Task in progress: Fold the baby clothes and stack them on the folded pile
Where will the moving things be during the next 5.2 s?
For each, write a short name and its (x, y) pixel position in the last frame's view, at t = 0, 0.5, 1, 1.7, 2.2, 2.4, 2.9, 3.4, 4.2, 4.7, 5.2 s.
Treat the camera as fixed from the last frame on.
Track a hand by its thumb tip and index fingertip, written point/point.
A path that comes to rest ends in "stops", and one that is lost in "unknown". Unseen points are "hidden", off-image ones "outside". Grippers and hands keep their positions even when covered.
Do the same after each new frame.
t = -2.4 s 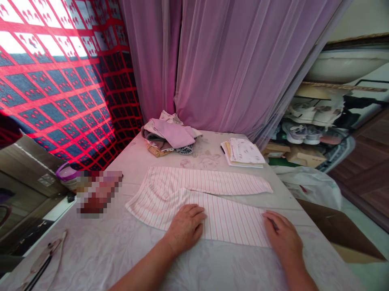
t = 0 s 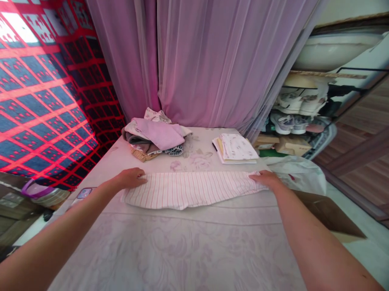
left hand: (146, 180)/(143, 180) (143, 181)/(134, 184) (141, 177)/(137, 176) (169, 205)/(173, 198) (169, 207)/(173, 198) (170, 207)/(174, 196) (174, 218)/(183, 216) (180, 223)/(185, 220) (178, 221)/(183, 220) (178, 222)/(185, 216) (178, 221)/(185, 217)
right hand: (250, 175)/(254, 177) (264, 167)/(264, 160) (267, 174)/(268, 166) (192, 222)/(184, 217) (175, 225)/(174, 220) (175, 233)/(175, 229) (176, 235)/(173, 226) (205, 217)/(203, 209) (261, 188)/(263, 194) (263, 182)/(265, 186) (267, 187)/(267, 185)

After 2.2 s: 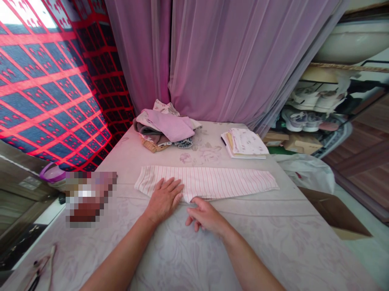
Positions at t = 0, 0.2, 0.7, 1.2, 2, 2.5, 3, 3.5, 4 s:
left hand: (180, 195)/(183, 187) (181, 195)/(184, 186) (185, 205)/(193, 204) (192, 210)/(196, 208) (190, 208)/(194, 207) (189, 209)/(196, 204) (190, 208)/(196, 205) (188, 209)/(195, 205) (189, 208)/(194, 199)
right hand: (187, 211)/(185, 207) (187, 218)/(186, 215) (188, 220)/(184, 212) (215, 206)/(212, 199) (270, 182)/(272, 188) (272, 177)/(273, 180) (276, 181)/(276, 180) (277, 180)/(281, 177) (241, 181)/(243, 175)

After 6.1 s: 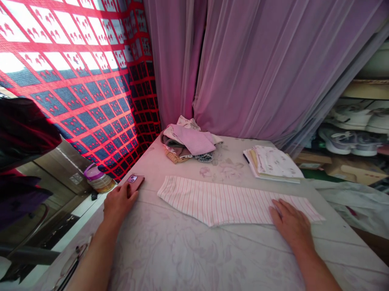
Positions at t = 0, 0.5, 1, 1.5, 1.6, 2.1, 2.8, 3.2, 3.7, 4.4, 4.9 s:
pink smartphone: (129, 187) (128, 189) (124, 196) stops
left hand: (135, 190)/(129, 185) (135, 192)/(130, 186) (165, 196)/(163, 192) (163, 195)/(165, 194) (163, 196)/(166, 194) (164, 195)/(165, 196) (164, 197)/(168, 192) (164, 196)/(168, 192) (164, 195)/(166, 190) (203, 222)/(206, 219) (205, 220)/(206, 218)
right hand: (273, 208)/(272, 202) (273, 208)/(273, 202) (274, 206)/(273, 200) (176, 179)/(175, 174) (171, 181)/(170, 177) (172, 179)/(172, 180) (171, 186)/(168, 179) (172, 188)/(173, 178) (205, 198)/(199, 197) (212, 220)/(209, 222) (216, 221)/(209, 219)

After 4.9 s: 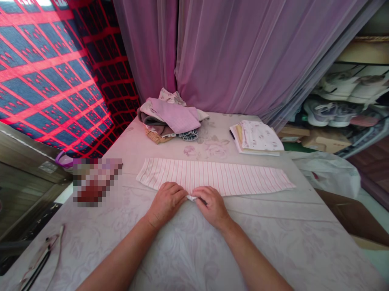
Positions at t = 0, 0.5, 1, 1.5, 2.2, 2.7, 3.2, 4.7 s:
left hand: (187, 198)/(188, 196) (184, 200)/(186, 197) (168, 187)/(170, 188) (164, 185)/(168, 182) (169, 188)/(169, 175) (169, 188)/(168, 175) (170, 188)/(169, 175) (145, 174)/(145, 166)
right hand: (198, 197)/(191, 197) (196, 203)/(190, 204) (193, 204)/(190, 204) stops

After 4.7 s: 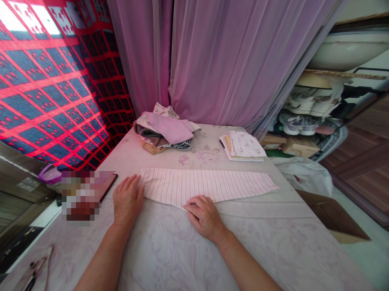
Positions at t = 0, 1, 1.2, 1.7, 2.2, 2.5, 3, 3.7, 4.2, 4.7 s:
left hand: (143, 184)/(142, 177) (144, 186)/(139, 180) (143, 184)/(138, 176) (143, 184)/(139, 178) (143, 185)/(139, 178) (143, 185)/(139, 178) (160, 182)/(160, 174) (173, 181)/(166, 170) (147, 172)/(144, 168) (151, 182)/(152, 180)
right hand: (189, 212)/(183, 210) (189, 212)/(183, 210) (210, 197)/(203, 193) (274, 184)/(277, 192) (266, 184)/(274, 193) (271, 184)/(274, 189) (234, 179)/(233, 170) (244, 181)/(244, 172) (249, 181)/(246, 178) (249, 181)/(246, 178)

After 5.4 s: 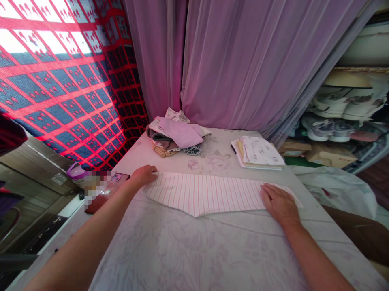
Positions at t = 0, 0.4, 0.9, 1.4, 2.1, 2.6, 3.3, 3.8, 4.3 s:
left hand: (155, 176)/(156, 174) (159, 171)/(157, 172) (171, 178)/(173, 173) (183, 193)/(181, 179) (187, 216)/(188, 202) (187, 217)/(189, 203) (188, 218)/(193, 206) (197, 219)/(198, 213) (199, 215)/(200, 216)
right hand: (262, 191)/(259, 187) (263, 191)/(260, 187) (263, 191)/(260, 187) (257, 196)/(254, 189) (247, 221)/(240, 209) (247, 222)/(238, 214) (246, 224)/(238, 215) (224, 206)/(216, 201) (222, 205)/(214, 203)

